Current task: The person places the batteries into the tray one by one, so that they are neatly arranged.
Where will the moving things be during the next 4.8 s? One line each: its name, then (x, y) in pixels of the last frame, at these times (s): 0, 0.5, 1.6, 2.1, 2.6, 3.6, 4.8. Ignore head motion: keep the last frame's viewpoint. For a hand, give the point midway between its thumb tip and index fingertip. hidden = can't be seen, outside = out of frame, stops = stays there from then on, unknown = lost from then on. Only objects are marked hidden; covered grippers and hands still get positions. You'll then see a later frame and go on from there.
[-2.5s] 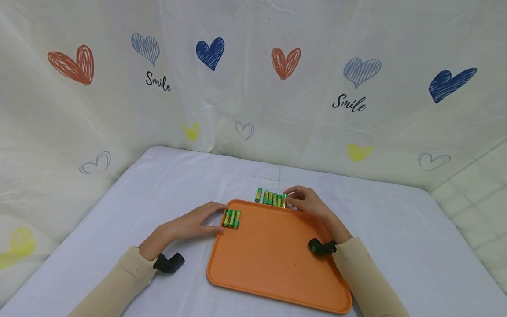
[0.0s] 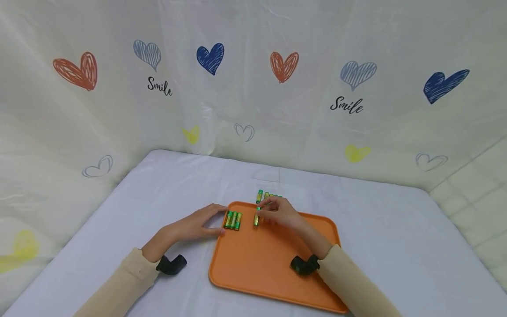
green and yellow battery: (257, 218) (246, 222) stops
right hand: (264, 211) (253, 215) (254, 214) (256, 215) (264, 210) (283, 198) (287, 201)

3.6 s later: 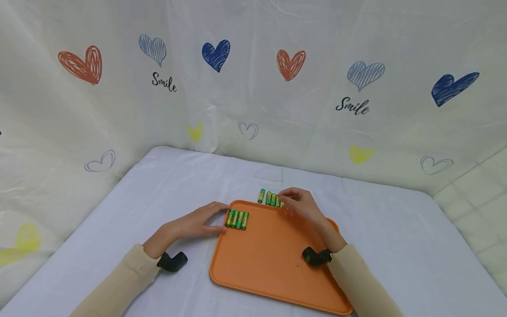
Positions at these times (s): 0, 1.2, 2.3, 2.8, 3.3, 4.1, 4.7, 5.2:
green and yellow battery: (282, 204) (282, 204) (284, 201) (285, 199) (285, 199) (274, 205) (263, 212) (254, 217)
right hand: (286, 198) (290, 201) (291, 198) (293, 196) (293, 195) (283, 200) (270, 207) (261, 213)

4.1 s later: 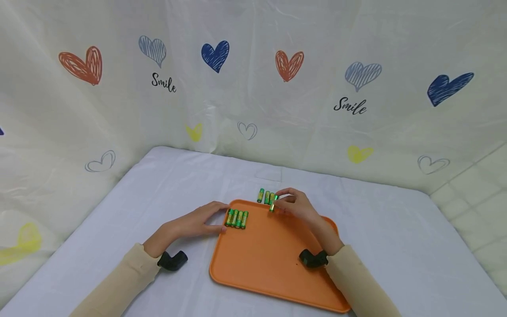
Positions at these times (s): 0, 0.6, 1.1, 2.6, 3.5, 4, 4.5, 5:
green and yellow battery: (273, 203) (262, 211) (253, 216) (248, 221) stops
right hand: (281, 199) (269, 206) (260, 212) (258, 216) (266, 205) (278, 196) (285, 198) (284, 199)

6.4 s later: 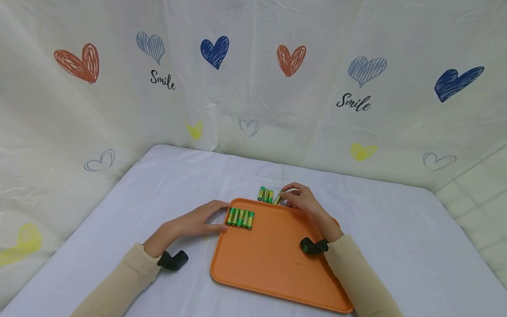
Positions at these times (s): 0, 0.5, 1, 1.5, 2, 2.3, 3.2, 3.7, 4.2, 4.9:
green and yellow battery: (278, 198) (280, 197) (278, 199) (269, 210) (260, 219) (256, 221) stops
right hand: (288, 193) (291, 192) (289, 194) (280, 202) (269, 211) (265, 214) (266, 213) (273, 200) (280, 194) (278, 195)

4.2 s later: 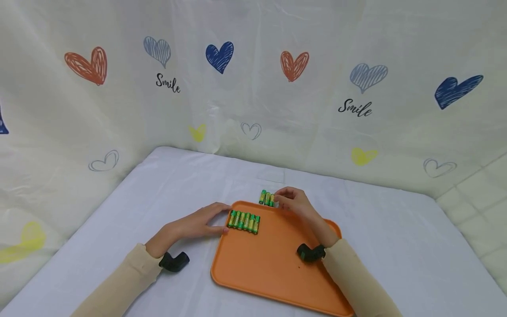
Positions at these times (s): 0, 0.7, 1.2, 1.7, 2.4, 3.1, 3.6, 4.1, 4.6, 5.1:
green and yellow battery: (272, 200) (272, 200) (272, 200) (273, 200) (273, 200) (275, 199) (275, 204) (268, 216) (264, 224) (263, 226)
right hand: (282, 197) (280, 198) (280, 198) (281, 196) (284, 196) (287, 193) (286, 197) (278, 207) (274, 215) (271, 217)

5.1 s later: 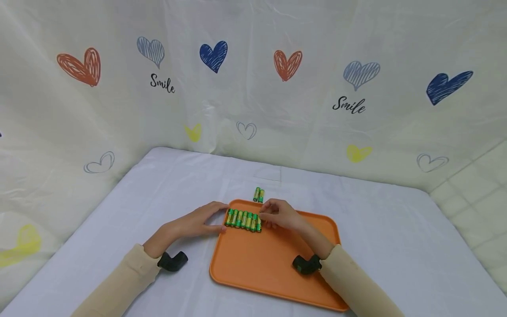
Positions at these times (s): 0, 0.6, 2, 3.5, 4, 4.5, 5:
right hand: (267, 215) (267, 216) (272, 197) stops

